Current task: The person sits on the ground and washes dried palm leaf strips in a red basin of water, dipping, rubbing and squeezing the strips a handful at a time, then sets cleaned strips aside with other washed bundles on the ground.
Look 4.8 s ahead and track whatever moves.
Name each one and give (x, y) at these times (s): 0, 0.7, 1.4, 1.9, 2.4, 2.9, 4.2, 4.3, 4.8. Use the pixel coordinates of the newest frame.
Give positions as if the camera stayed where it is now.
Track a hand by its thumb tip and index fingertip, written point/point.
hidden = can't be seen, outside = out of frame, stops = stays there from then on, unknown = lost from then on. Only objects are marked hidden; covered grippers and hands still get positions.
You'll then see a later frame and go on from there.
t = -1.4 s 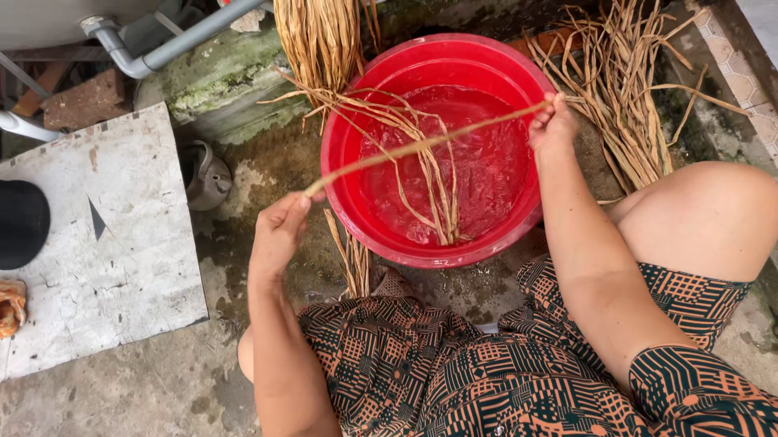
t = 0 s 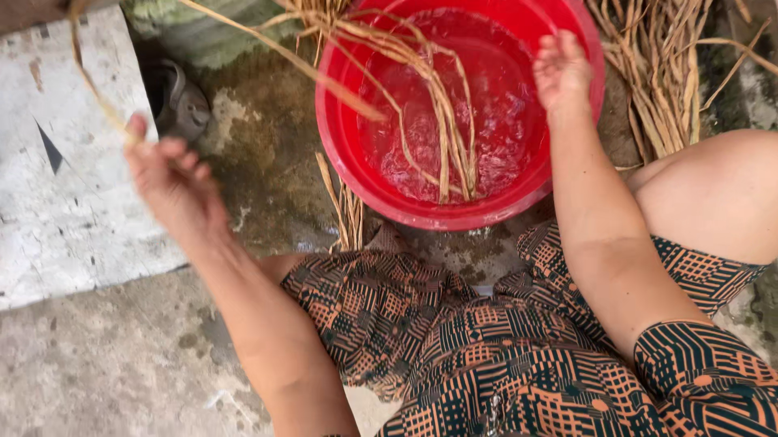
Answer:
handful of dried palm leaf strips: (432, 85) (436, 71) (434, 75) (413, 71) (421, 102) (430, 62) (412, 94) (415, 100) (379, 98)
left hand: (158, 136)/(150, 113) (389, 141)/(399, 140) (430, 142)/(429, 149) (369, 135)/(379, 129) (406, 147)/(411, 167) (253, 100)/(255, 87) (412, 137)/(408, 142) (418, 152)/(416, 159) (345, 144)/(354, 146)
right hand: (563, 27)/(555, 27) (436, 158)/(449, 153) (439, 97)/(431, 105) (519, 57)/(483, 75) (469, 78)/(462, 86) (505, 99)/(504, 101) (423, 105)/(415, 116) (449, 86)/(441, 99) (494, 60)/(457, 80)

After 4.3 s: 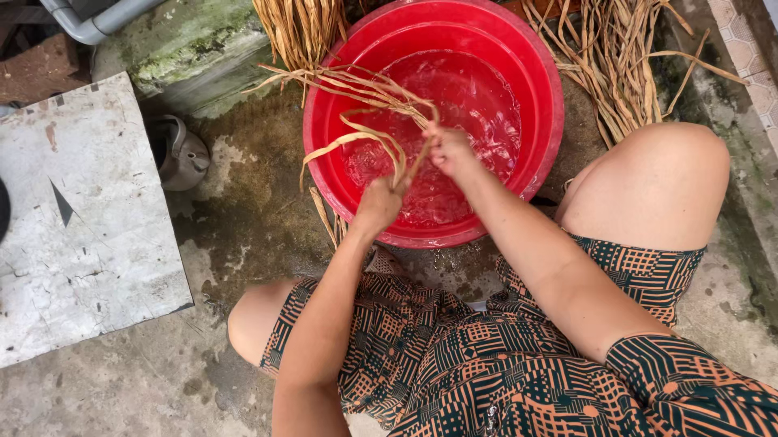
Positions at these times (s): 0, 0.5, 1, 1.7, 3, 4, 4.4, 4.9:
handful of dried palm leaf strips: (395, 131) (361, 131) (376, 156) (363, 151) (373, 147) (270, 151) (334, 140) (371, 134)
left hand: (403, 178)/(403, 185) (332, 175)/(342, 177) (355, 183)/(366, 193) (356, 152)/(368, 149) (377, 183)/(385, 196) (273, 161)/(289, 172) (352, 153)/(360, 149) (392, 158)/(382, 150)
right hand: (426, 116)/(419, 128) (463, 89)/(432, 110) (491, 92)/(473, 97) (458, 156)/(459, 157) (462, 92)/(438, 111) (511, 93)/(490, 104) (452, 158)/(456, 164) (404, 141)/(398, 136)

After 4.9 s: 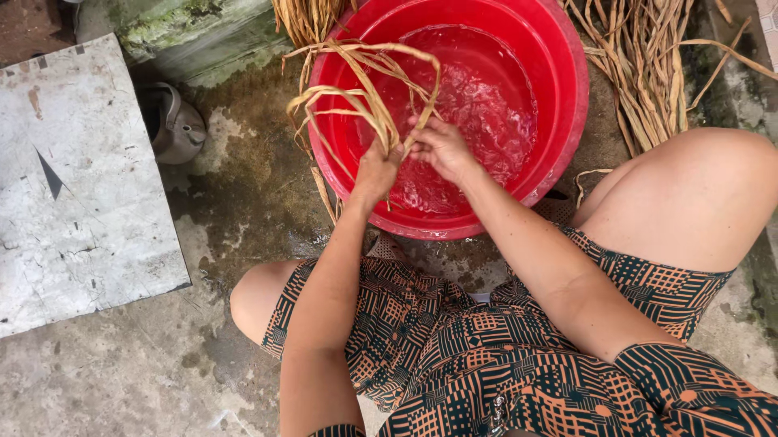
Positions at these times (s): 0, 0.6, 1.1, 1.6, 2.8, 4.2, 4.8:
handful of dried palm leaf strips: (379, 115) (350, 156) (384, 140) (267, 151) (384, 126) (339, 131) (381, 122)
left hand: (399, 142)/(390, 133) (353, 178)/(356, 170) (390, 157)/(385, 167) (261, 168)/(272, 170) (404, 135)/(401, 133) (355, 141)/(362, 134) (401, 146)/(402, 142)
right hand: (414, 124)/(408, 118) (504, 79)/(491, 81) (418, 110)/(412, 133) (526, 66)/(510, 79) (405, 139)/(400, 141) (426, 168)/(423, 172) (397, 138)/(392, 145)

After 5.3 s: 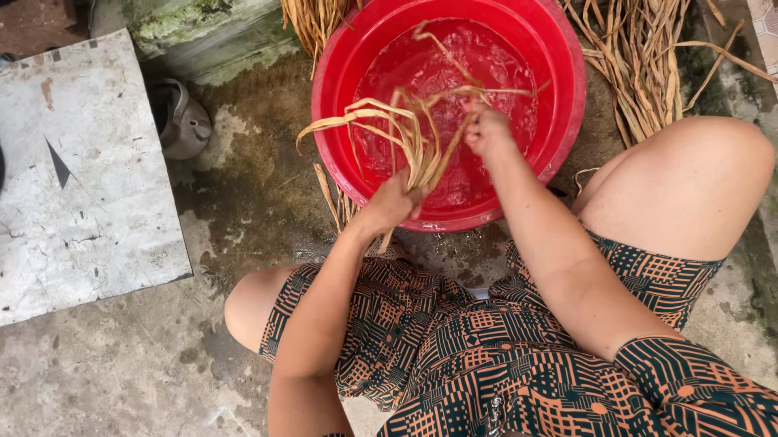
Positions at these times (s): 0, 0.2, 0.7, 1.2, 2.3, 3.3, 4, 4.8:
handful of dried palm leaf strips: (417, 140) (350, 146) (323, 116) (386, 113) (408, 105) (422, 76) (434, 91) (410, 126)
left hand: (422, 186)/(421, 185) (358, 187)/(358, 194) (348, 116)/(343, 99) (419, 158)/(403, 145) (410, 108)/(416, 110) (425, 67)/(431, 65) (307, 95)/(324, 96) (358, 81)/(358, 78)
right hand: (473, 98)/(467, 96) (515, 74)/(510, 75) (449, 105)/(412, 117) (399, 135)/(394, 137) (423, 173)/(430, 179) (452, 124)/(438, 116) (549, 83)/(556, 96) (489, 154)/(494, 159)

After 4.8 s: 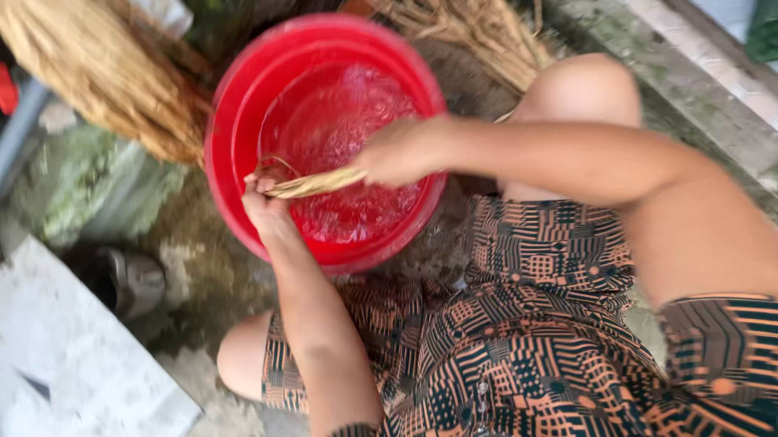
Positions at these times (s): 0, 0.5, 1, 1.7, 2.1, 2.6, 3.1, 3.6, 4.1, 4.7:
handful of dried palm leaf strips: (310, 185) (323, 114) (337, 180) (330, 185) (325, 198) (298, 199) (352, 133) (328, 147) (322, 168) (319, 154)
left hand: (252, 166)/(249, 165) (229, 196)/(248, 178) (304, 152)/(305, 151) (338, 193)/(341, 197) (359, 195)/(361, 199) (349, 173)/(353, 172) (238, 183)/(241, 178) (292, 183)/(312, 187) (358, 184)/(366, 185) (342, 176)/(352, 170)
right hand: (379, 178)/(388, 178) (452, 51)/(455, 50) (396, 183)/(408, 177) (390, 141)/(393, 127) (388, 173)/(398, 168) (372, 215)/(373, 208) (427, 89)/(437, 90) (404, 95)/(398, 85) (378, 200)/(384, 195) (374, 210)/(373, 209)

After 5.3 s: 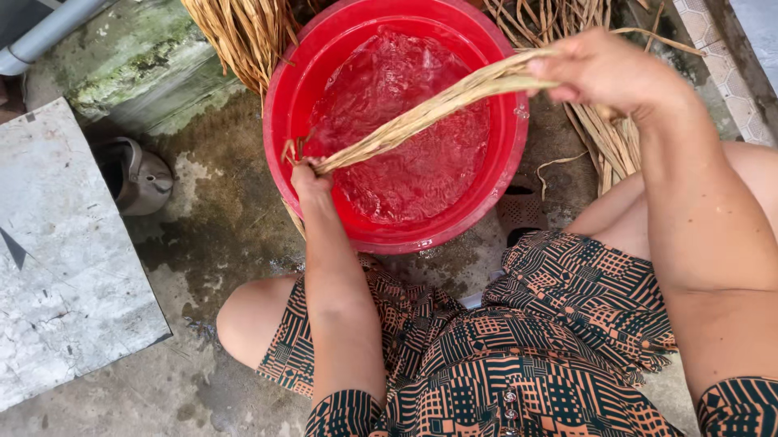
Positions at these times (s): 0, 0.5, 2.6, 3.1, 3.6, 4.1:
handful of dried palm leaf strips: (425, 115) (398, 82) (719, 166) (620, 151) hidden hidden
left hand: (299, 143)/(303, 144) (365, 160)/(369, 160) outside (248, 79)/(255, 72) (237, 246)/(237, 238) (340, 238)/(298, 246)
right hand: (532, 70)/(524, 79) (453, 144)/(444, 130) (690, 111)/(682, 118) (618, 163)/(643, 159) (542, 80)/(545, 67) (511, 76)/(513, 60)

